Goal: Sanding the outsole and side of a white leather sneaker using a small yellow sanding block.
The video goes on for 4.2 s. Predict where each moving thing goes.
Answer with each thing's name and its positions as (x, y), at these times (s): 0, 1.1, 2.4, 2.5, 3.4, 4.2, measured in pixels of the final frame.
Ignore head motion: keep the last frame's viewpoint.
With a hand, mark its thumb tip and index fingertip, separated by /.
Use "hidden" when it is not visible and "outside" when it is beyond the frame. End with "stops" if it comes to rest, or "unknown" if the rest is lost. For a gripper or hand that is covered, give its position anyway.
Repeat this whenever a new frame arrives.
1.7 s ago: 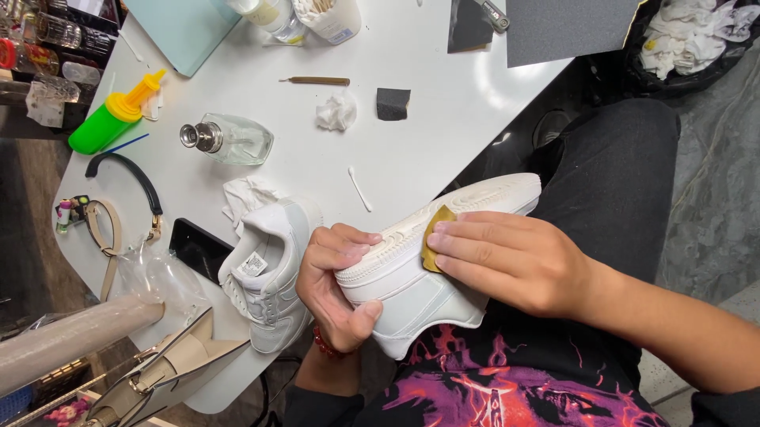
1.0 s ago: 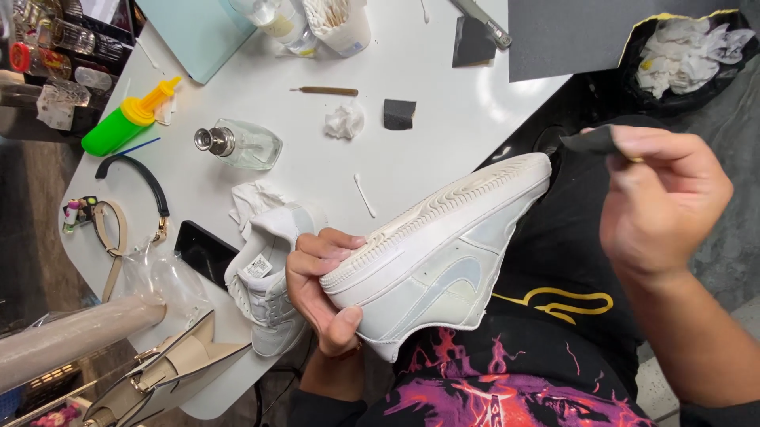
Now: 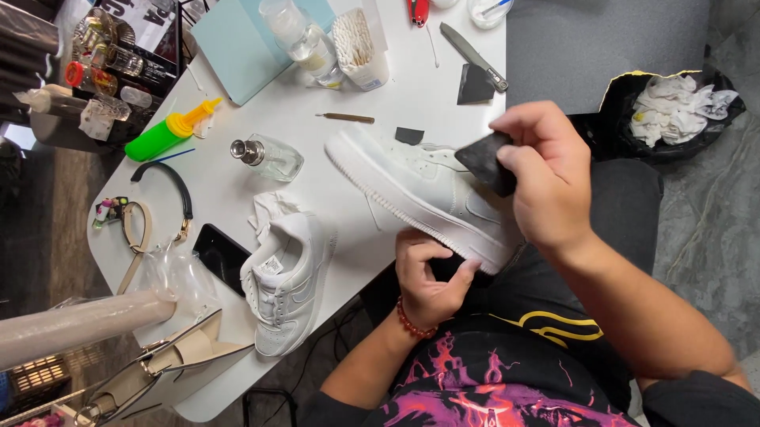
left hand: (474, 260)/(446, 250) (415, 264)/(374, 253) (416, 270)/(377, 258) (414, 267)/(376, 257) (425, 268)/(381, 255) (442, 279)/(390, 276)
right hand: (510, 156)/(502, 127) (437, 212)/(432, 208) (446, 202)/(438, 190) (444, 221)/(432, 210) (440, 223)/(433, 207) (454, 234)/(459, 231)

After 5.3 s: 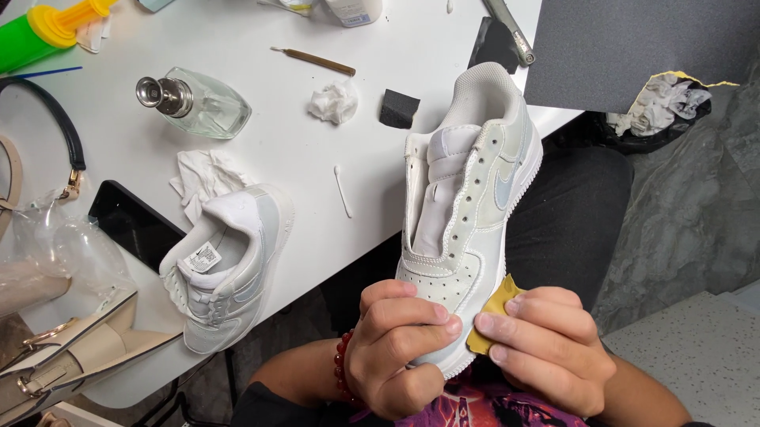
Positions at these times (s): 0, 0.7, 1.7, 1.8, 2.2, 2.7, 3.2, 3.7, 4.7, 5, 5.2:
left hand: (451, 372)/(421, 370) (441, 373)/(416, 371) (447, 396)/(460, 406) (470, 387)/(443, 412) (486, 375)/(420, 423) (493, 373)/(416, 410) (478, 334)/(400, 379) (465, 334)/(373, 373) (443, 320)/(356, 348) (445, 319)/(354, 345) (449, 319)/(361, 351)
right hand: (489, 352)/(502, 337) (492, 312)/(512, 311) (491, 360)/(502, 350) (493, 347)/(509, 342) (484, 383)/(491, 376) (479, 382)/(490, 378) (494, 312)/(508, 316) (465, 344)/(476, 344) (488, 283)/(493, 280) (513, 236)/(507, 229) (512, 242)/(508, 232)

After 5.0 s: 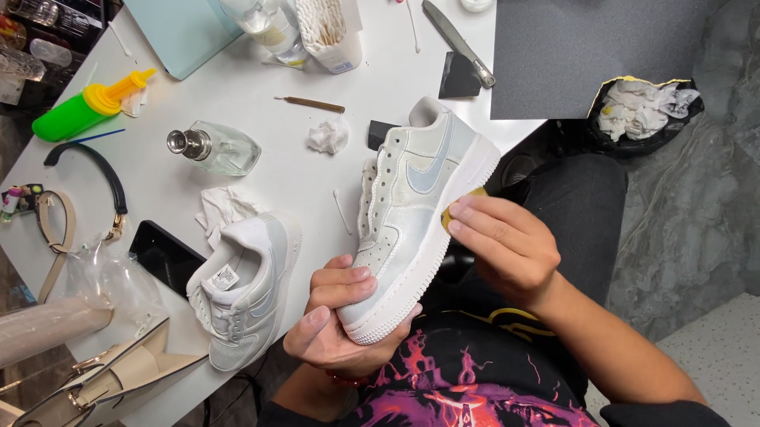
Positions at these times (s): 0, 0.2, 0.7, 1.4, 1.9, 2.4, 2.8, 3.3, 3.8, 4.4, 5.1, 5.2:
left hand: (418, 304)/(326, 311) (421, 304)/(333, 315) (424, 311)/(343, 318) (422, 307)/(338, 313) (426, 309)/(345, 318) (427, 325)/(366, 324) (427, 322)/(360, 311) (428, 330)/(360, 319) (441, 329)/(374, 317) (487, 360)/(460, 357) (517, 376)/(500, 382) (511, 374)/(503, 382)
right hand: (466, 226)/(456, 219) (465, 231)/(457, 221) (491, 179)/(484, 176) (480, 209)/(470, 207) (504, 187)/(495, 185) (482, 198)/(477, 198) (485, 197)/(479, 187) (468, 206)/(464, 205) (471, 235)/(465, 236) (505, 350)/(503, 351) (508, 392)/(503, 390) (525, 401)/(513, 389)

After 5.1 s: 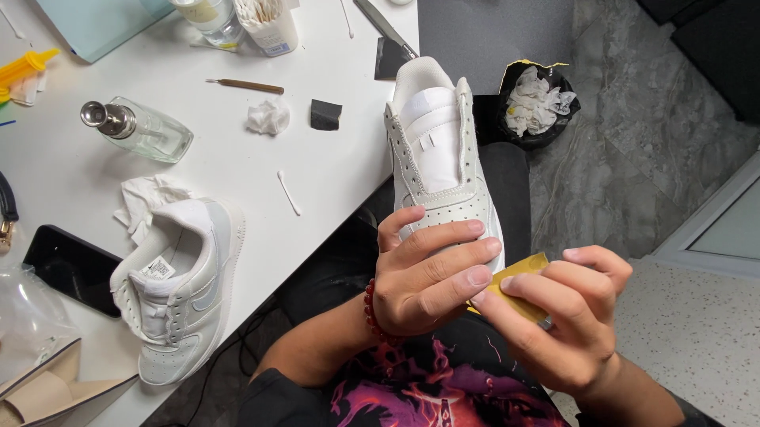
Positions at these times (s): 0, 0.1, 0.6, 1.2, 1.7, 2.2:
left hand: (492, 280)/(480, 273) (486, 281)/(482, 276) (462, 286)/(433, 268) (432, 274)/(374, 259) (334, 270)/(315, 294) (349, 272)/(340, 253)
right hand: (485, 308)/(482, 298) (501, 312)/(490, 294) (463, 302)/(449, 293) (429, 278)/(421, 274) (439, 122)/(425, 106) (457, 194)/(455, 159)

